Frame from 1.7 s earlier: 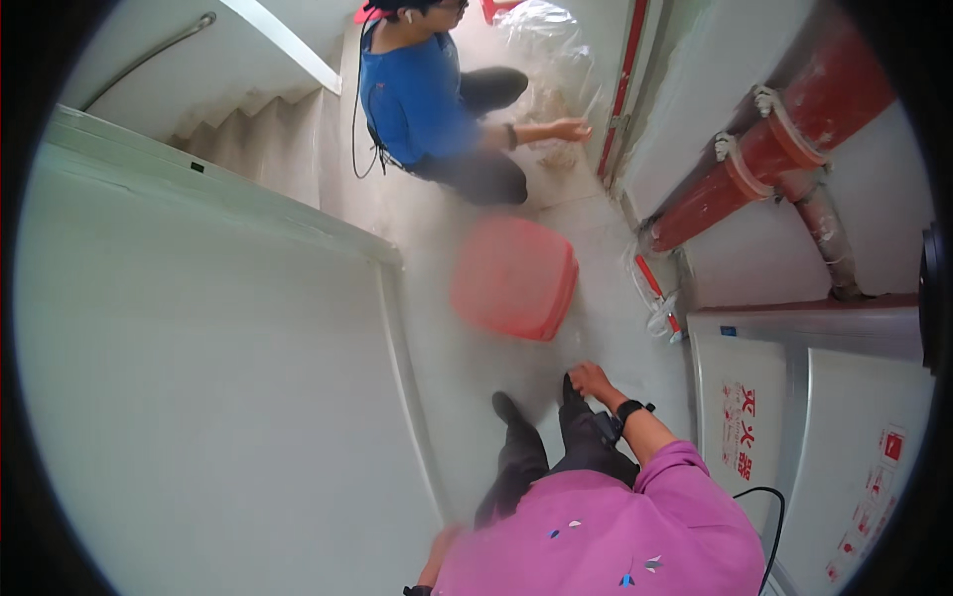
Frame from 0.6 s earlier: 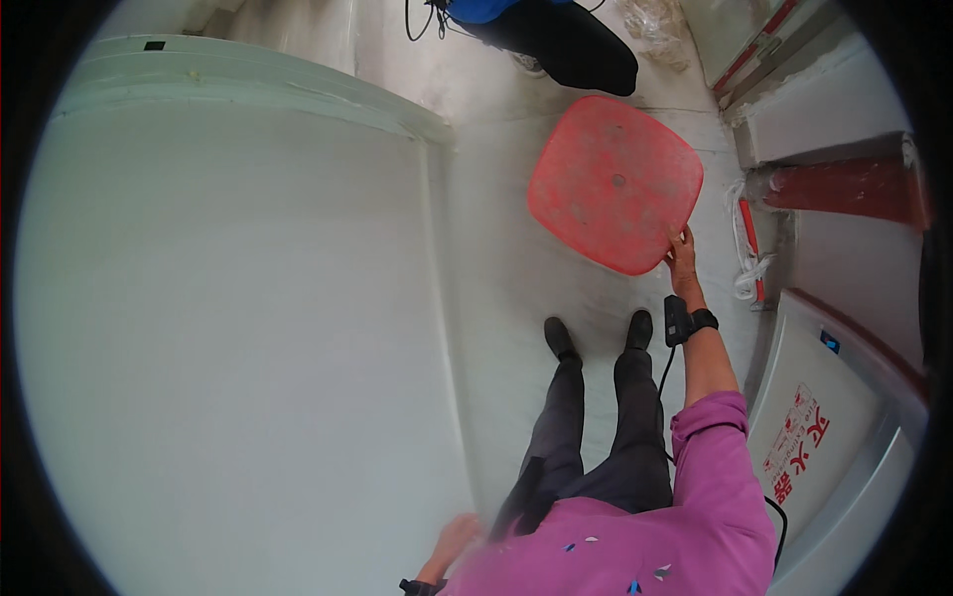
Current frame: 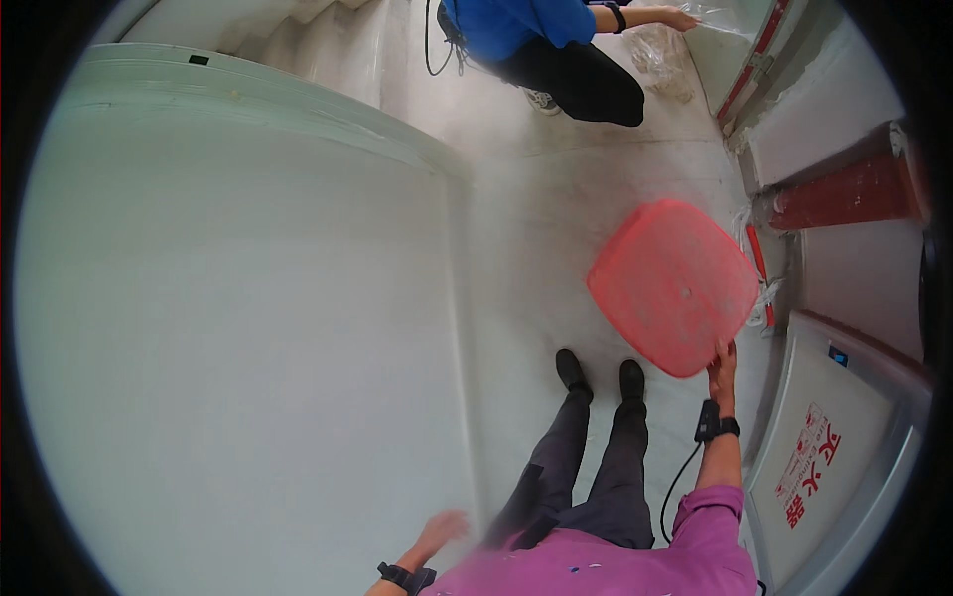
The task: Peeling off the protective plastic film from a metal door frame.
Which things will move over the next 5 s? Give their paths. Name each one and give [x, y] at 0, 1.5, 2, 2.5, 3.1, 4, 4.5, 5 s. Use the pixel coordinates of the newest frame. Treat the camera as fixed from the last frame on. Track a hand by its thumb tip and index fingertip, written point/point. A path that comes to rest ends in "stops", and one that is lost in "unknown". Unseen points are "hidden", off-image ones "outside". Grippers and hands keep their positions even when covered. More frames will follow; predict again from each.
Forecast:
red plastic stool: [675, 288] [708, 382] stops
left hand: [462, 524]/[466, 518] [501, 395]/[504, 386] [694, 544]/[721, 513] outside outside [627, 386]/[630, 383] [649, 429]/[670, 432] [476, 581]/[530, 570]
right hand: [721, 342]/[725, 331] [675, 414]/[658, 416] [674, 487]/[669, 460] [712, 534]/[712, 527] [573, 532]/[576, 532] [624, 556]/[632, 553] [697, 480]/[717, 460] [521, 400]/[516, 377]

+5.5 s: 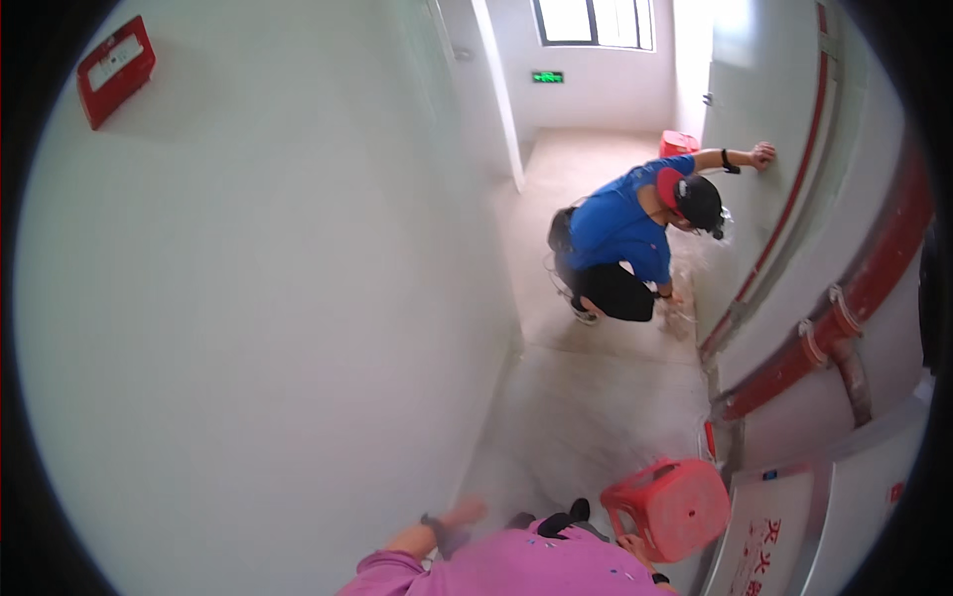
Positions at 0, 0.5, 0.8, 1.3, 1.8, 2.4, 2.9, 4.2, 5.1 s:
left hand: [489, 516]/[485, 515] [476, 532]/[473, 519] [475, 497]/[472, 487] [479, 423]/[477, 416] [493, 458]/[488, 453] [480, 482]/[477, 479] [451, 415]/[452, 416] [457, 460]/[460, 467] [480, 407]/[476, 413]
right hand: [619, 541]/[622, 541] [580, 416]/[581, 421] [504, 259]/[505, 259] [454, 42]/[467, 39] [438, 20]/[439, 8] [424, 24]/[430, 24] [496, 328]/[500, 330] [490, 276]/[486, 279] [491, 265]/[493, 263]

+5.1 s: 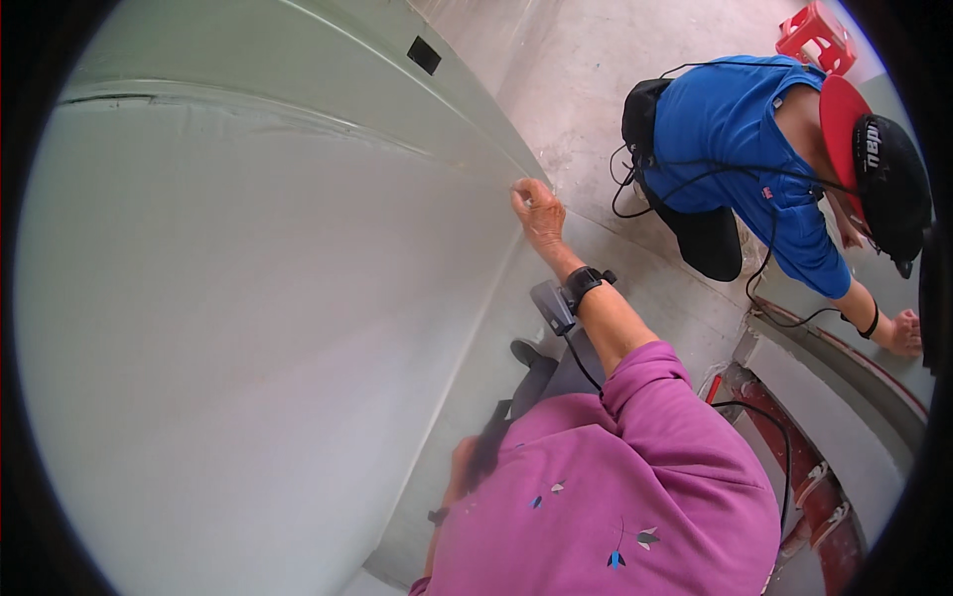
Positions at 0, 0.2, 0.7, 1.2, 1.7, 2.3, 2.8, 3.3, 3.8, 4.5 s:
left hand: [490, 447]/[486, 445] [487, 442]/[484, 440] [484, 427]/[480, 424] [481, 421]/[480, 418] [497, 432]/[499, 431] unknown
right hand: [518, 193]/[521, 188] [522, 186]/[525, 183] [524, 165]/[526, 160] [511, 157]/[514, 153] [509, 200]/[512, 196] [507, 173]/[512, 171] [504, 264]/[508, 267] [480, 287]/[486, 288] [482, 281]/[483, 283] [471, 275]/[470, 281]

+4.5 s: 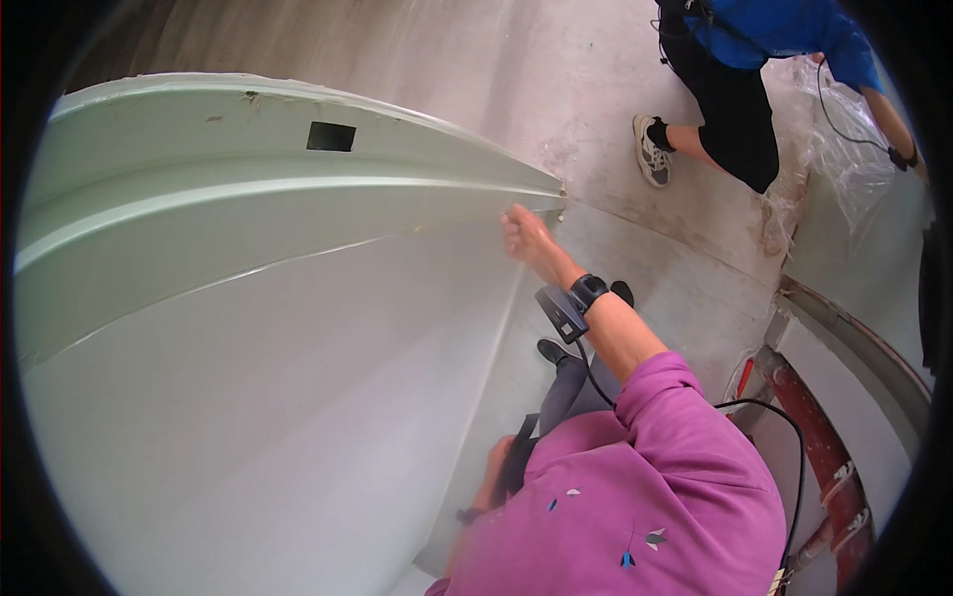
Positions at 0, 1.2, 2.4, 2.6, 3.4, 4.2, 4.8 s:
left hand: [523, 442]/[522, 442] [505, 442]/[506, 441] [492, 384]/[496, 380] [499, 389]/[503, 385] [511, 236]/[506, 235] stops
right hand: [508, 214]/[507, 221] [524, 211]/[515, 222] [522, 218]/[511, 229] [519, 221]/[512, 230] [522, 225]/[517, 240] stops

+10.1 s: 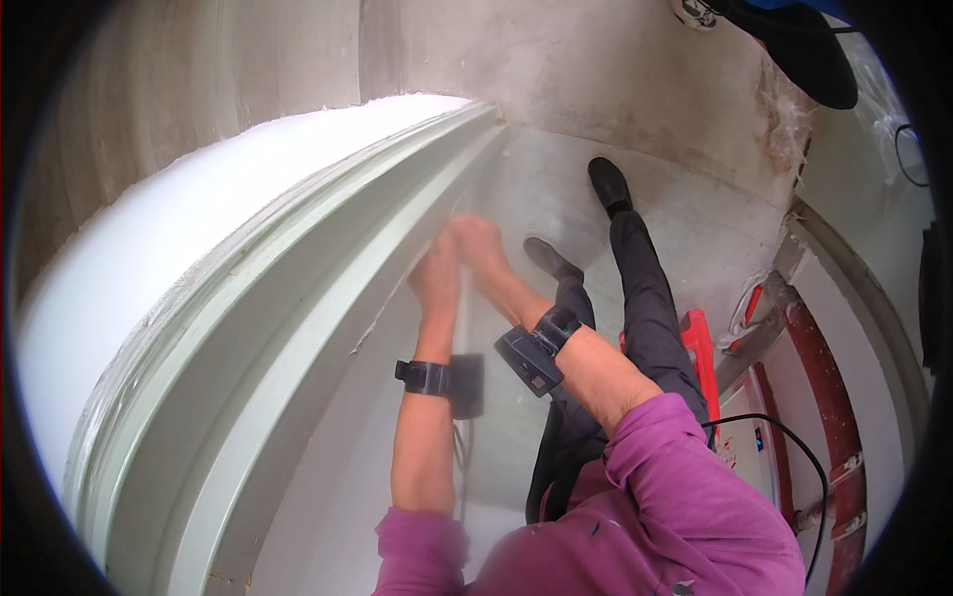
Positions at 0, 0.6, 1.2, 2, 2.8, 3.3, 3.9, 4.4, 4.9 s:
left hand: [444, 237]/[442, 228] [447, 225]/[455, 224] [443, 228]/[452, 240] [445, 230]/[449, 232] [453, 231]/[449, 227] [443, 221]/[453, 222] [444, 222]/[451, 245] [448, 225]/[452, 239] [454, 231]/[458, 244]
right hand: [451, 227]/[449, 230] [453, 224]/[449, 230] [457, 215]/[451, 218] [455, 217]/[454, 225] [456, 220]/[451, 224] [451, 225]/[446, 230] [471, 219]/[464, 220] stops

